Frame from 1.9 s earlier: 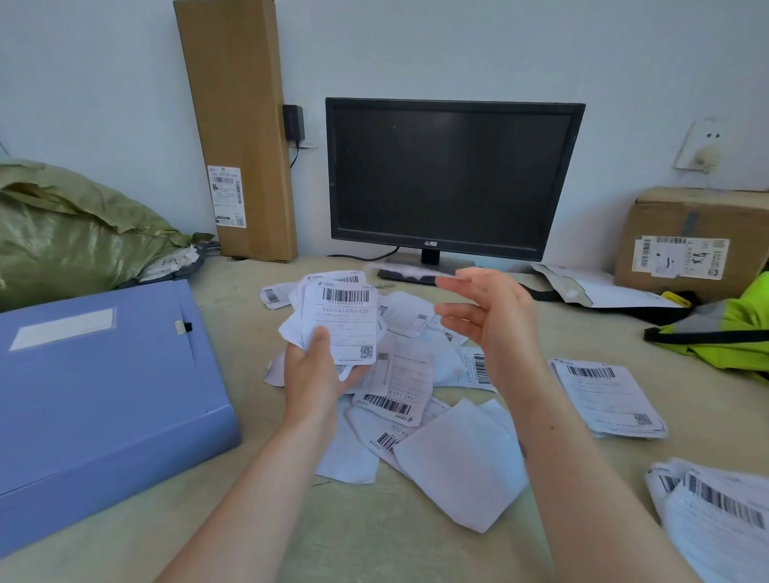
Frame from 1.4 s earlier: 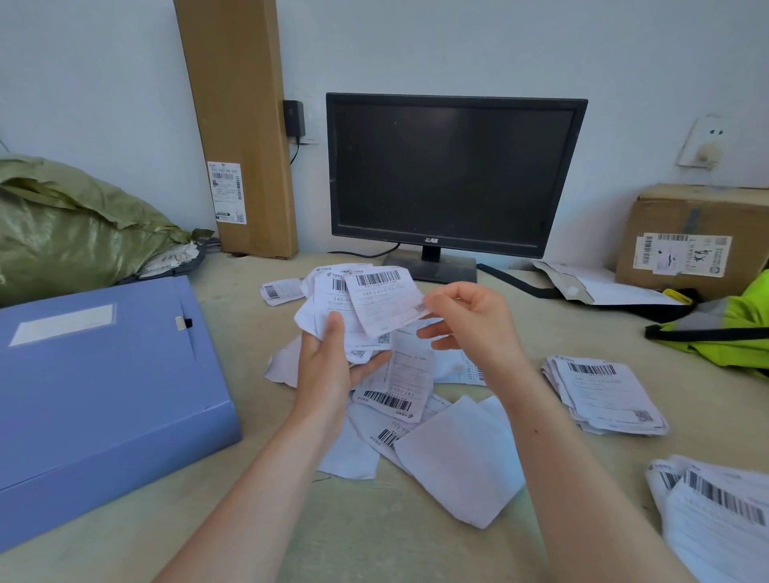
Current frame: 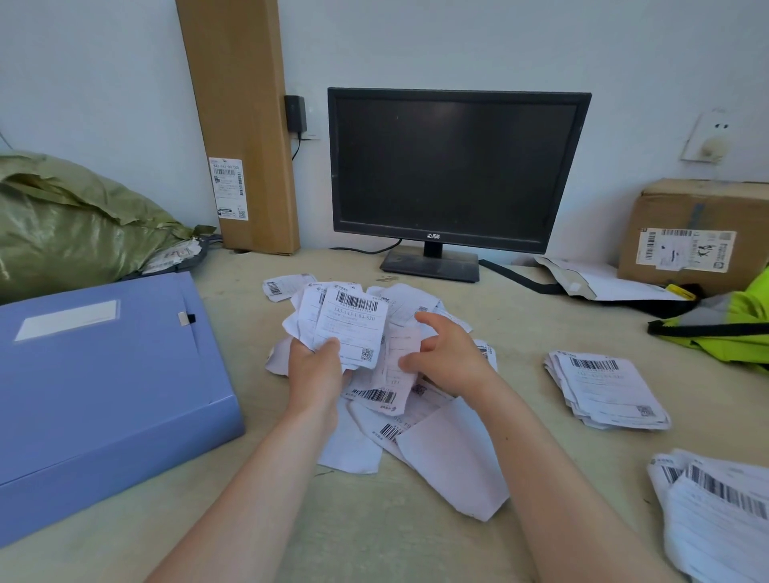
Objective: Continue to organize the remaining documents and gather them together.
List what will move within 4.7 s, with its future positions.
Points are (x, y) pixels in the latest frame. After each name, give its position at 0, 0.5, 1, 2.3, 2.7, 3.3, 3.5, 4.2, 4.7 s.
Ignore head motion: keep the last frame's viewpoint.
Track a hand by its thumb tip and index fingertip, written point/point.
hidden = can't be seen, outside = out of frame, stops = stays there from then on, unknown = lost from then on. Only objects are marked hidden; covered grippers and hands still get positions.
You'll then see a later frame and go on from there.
stack of small shipping labels: (340, 323) (347, 320) (359, 316) (385, 332) (385, 323) (425, 370) (429, 371) (433, 373) (435, 379)
small pinkish shipping label: (390, 373) (449, 307) (428, 330) (399, 341) hidden hidden hidden hidden hidden
left hand: (332, 345)/(333, 316) (338, 340)/(340, 311) (355, 334)/(360, 311) (373, 338)/(380, 321) (377, 329)/(385, 319) (436, 373)/(410, 310) (435, 376)/(411, 310) (429, 369)/(408, 346) (436, 371)/(405, 346)
right hand: (402, 360)/(415, 315) (472, 296)/(467, 274) (440, 305)/(423, 302) (454, 299)/(430, 320) (400, 329)/(433, 250) (405, 295)/(438, 273) (426, 301)/(429, 298) (421, 299)/(423, 294) (409, 320)/(420, 292)

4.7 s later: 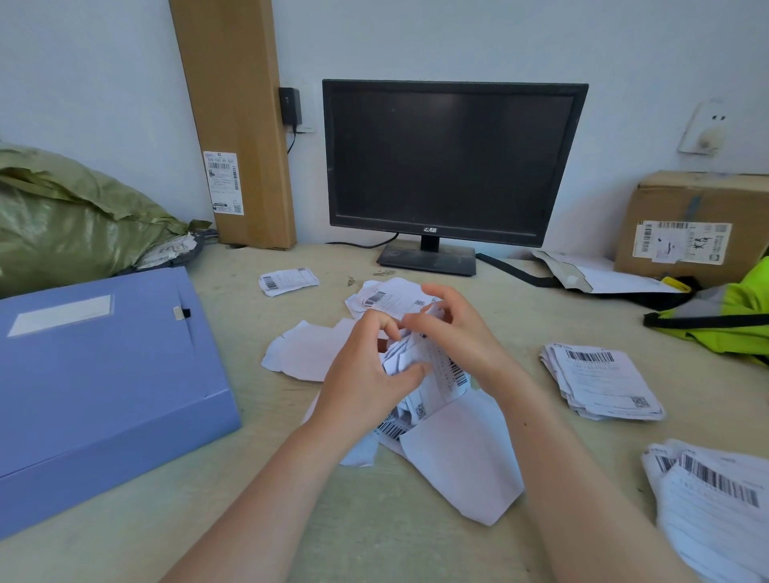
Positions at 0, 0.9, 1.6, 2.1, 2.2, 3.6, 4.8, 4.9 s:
stack of small shipping labels: (429, 370) (419, 357) (386, 324) (579, 360) (583, 369) stops
stack of large shipping labels: (464, 457) (464, 457) (464, 457) (464, 457) (464, 457) (423, 309) (322, 302) (314, 286)
large shipping label: hidden hidden hidden hidden hidden hidden (378, 351) (386, 337)
left hand: (432, 364)/(401, 339) (416, 353)/(383, 327) (378, 319)/(360, 304) (459, 392)/(456, 357) (469, 407)/(460, 360) (440, 381)/(425, 302) (314, 311)/(338, 325) (312, 309)/(336, 316)
right hand: (405, 313)/(416, 285) (426, 304)/(427, 294) (420, 309)/(424, 288) (581, 325)/(576, 292) (580, 339)/(590, 304) (439, 294)/(439, 288) (385, 353)/(379, 350) (396, 317)/(391, 314)

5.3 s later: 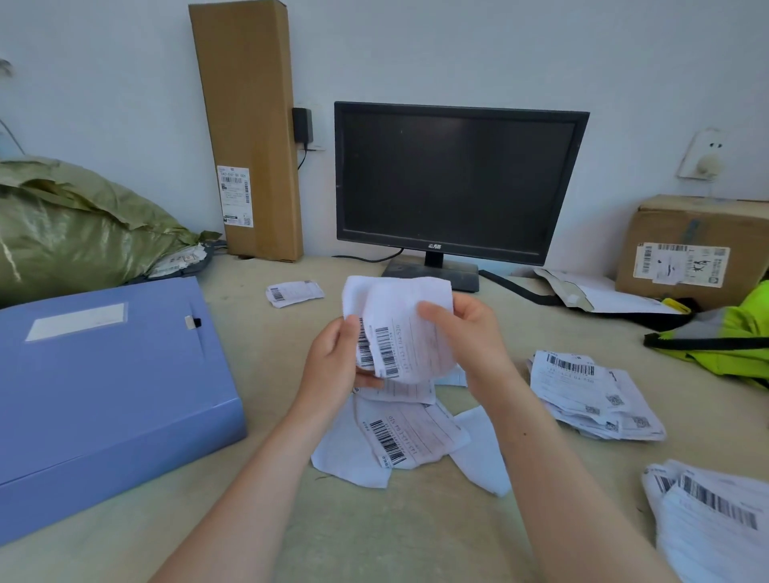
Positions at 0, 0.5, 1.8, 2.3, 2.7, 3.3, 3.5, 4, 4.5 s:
stack of large shipping labels: (364, 315) (341, 308) (343, 311) (338, 312) (378, 325) (423, 327) (388, 322) (390, 330) (376, 324)
large pinkish shipping label: (408, 432) (408, 432) (408, 427) (407, 421) (428, 332) (434, 331) hidden hidden hidden
small white shipping label: (481, 450) (481, 450) (481, 450) (481, 450) (481, 450) (481, 450) (481, 450) (489, 448) (429, 329)
left hand: (353, 315)/(374, 331) (331, 326)/(335, 316) (329, 330)/(333, 320) (323, 332)/(332, 319) (371, 336)/(383, 332) (416, 348)/(423, 334) (383, 340)/(391, 326) (379, 350)/(386, 331) (374, 349)/(385, 331)
right hand: (423, 304)/(418, 303) (412, 332)/(432, 309) (405, 420)/(412, 342) (411, 402)/(398, 362) (448, 310)/(445, 313) (449, 315)/(438, 296) (447, 312)/(436, 307) (488, 423)/(479, 404) (470, 309)/(461, 316)

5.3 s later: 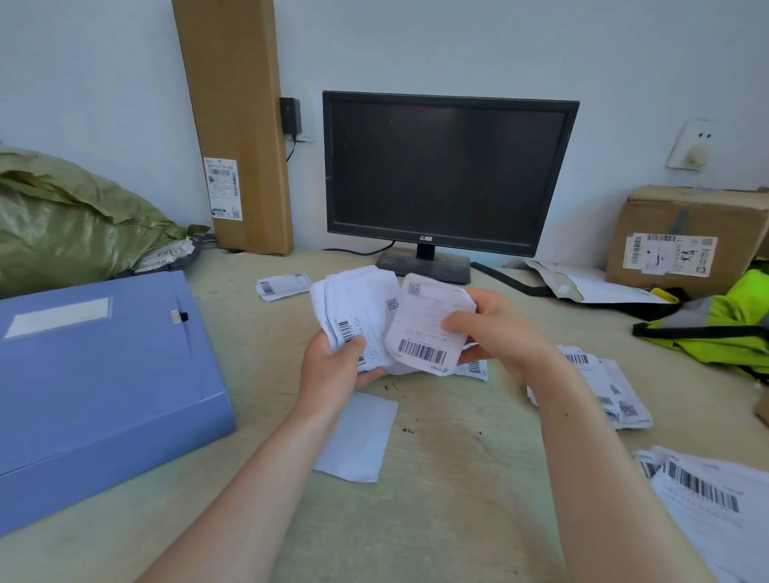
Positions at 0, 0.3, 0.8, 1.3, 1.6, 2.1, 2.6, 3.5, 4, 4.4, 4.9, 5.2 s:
stack of large shipping labels: (357, 315) (365, 311) (369, 306) (383, 317) (375, 318) (336, 304) (335, 291) (311, 290) (378, 313) (323, 301) (334, 305) (377, 299)
small white shipping label: (428, 325) (435, 301) (431, 336) (504, 331) (545, 372) (557, 371) stops
loose pile of shipping labels: (442, 350) (442, 350) (442, 350) (442, 350) (442, 350) (389, 344) (390, 350) (407, 458) stops
large shipping label: hidden hidden hidden hidden hidden hidden hidden (390, 370) (407, 318) hidden hidden hidden
large shipping label: hidden hidden hidden hidden hidden hidden hidden (345, 387) (345, 387) (379, 369) (388, 346) (389, 327)
left hand: (359, 340)/(368, 321) (370, 331)/(377, 319) (379, 338)/(380, 318) (375, 335)/(379, 320) (367, 336)/(374, 320) (327, 321)/(331, 310) (326, 307)/(325, 298) (304, 311)/(302, 300) (361, 307)/(383, 314) (314, 314)/(313, 304) (326, 321)/(331, 308) (378, 327)/(397, 322)
right hand: (446, 325)/(431, 310) (450, 314)/(462, 309) (420, 348)/(427, 343) (541, 306)/(511, 307) (562, 344)/(553, 337) (392, 308)/(404, 282) (372, 324)/(403, 293) (421, 332)/(440, 355) (439, 292)/(422, 282) (407, 351)/(418, 334) (425, 315)/(413, 297) (426, 285)/(420, 286)

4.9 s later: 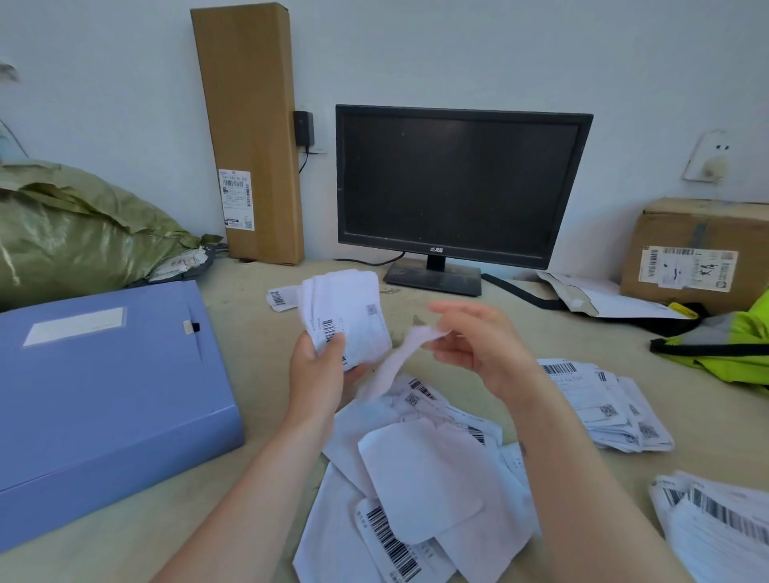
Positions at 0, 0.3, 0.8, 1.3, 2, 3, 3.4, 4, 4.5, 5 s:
stack of large shipping labels: (345, 317) (388, 312) (378, 331) (409, 320) (671, 484) (761, 550) stops
large shipping label: (399, 361) (401, 342) (407, 371) (433, 320) hidden hidden hidden hidden hidden hidden
small white barcode label: (284, 298) (284, 298) (284, 298) (284, 298) (284, 298) (284, 298) (295, 287) (327, 309) (346, 375) (339, 340)
left hand: (337, 334)/(341, 320) (389, 341)/(408, 335) (396, 342)/(411, 343) (381, 325)/(403, 326) (657, 486)/(680, 487) (338, 306)/(325, 289) (312, 314)/(309, 303) (329, 314)/(324, 312) (355, 376)/(332, 349) (339, 350)/(307, 315)
right hand: (436, 329)/(425, 310) (438, 299)/(432, 299) (398, 346)/(368, 325) (464, 286)/(466, 299) (689, 431)/(689, 359) (345, 376)/(360, 348) (337, 358)/(352, 337) (344, 357)/(347, 337) (399, 392)/(390, 373) (392, 566)/(387, 440)

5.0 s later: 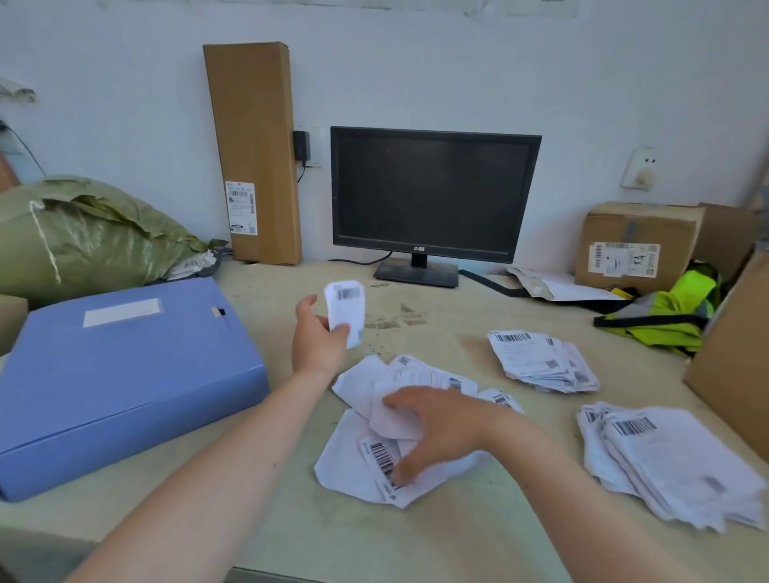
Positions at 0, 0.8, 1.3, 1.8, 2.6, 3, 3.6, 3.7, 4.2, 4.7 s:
small white barcode label: (345, 313) (394, 302) (387, 311) (399, 315) (389, 315) (382, 311) (361, 310) stops
small shipping label: hidden (423, 334) (437, 321) (399, 317) hidden hidden hidden hidden hidden hidden
large shipping label: hidden hidden hidden hidden (419, 362) (426, 356) (395, 343) (395, 343) (389, 340) hidden
large pinkish shipping label: (447, 412) (447, 412) (447, 412) (447, 412) (447, 412) (447, 412) (447, 412) (456, 441) (445, 282) (409, 330)
left hand: (342, 325)/(316, 299) (382, 318)/(401, 329) (377, 320)/(393, 318) (390, 334)/(402, 325) (381, 341)/(398, 336) (379, 330)/(397, 325) (363, 338)/(371, 319) (362, 338)/(369, 320) (356, 336)/(361, 318) (365, 329)/(372, 313)
right hand: (392, 465)/(384, 388) (435, 319)/(432, 321) (440, 336)/(440, 326) (406, 367)/(408, 366) (444, 336)/(442, 342) (452, 328)/(451, 332) (445, 420)/(438, 395) (445, 408)/(435, 392) (470, 317)/(471, 311) (424, 351)/(413, 347)

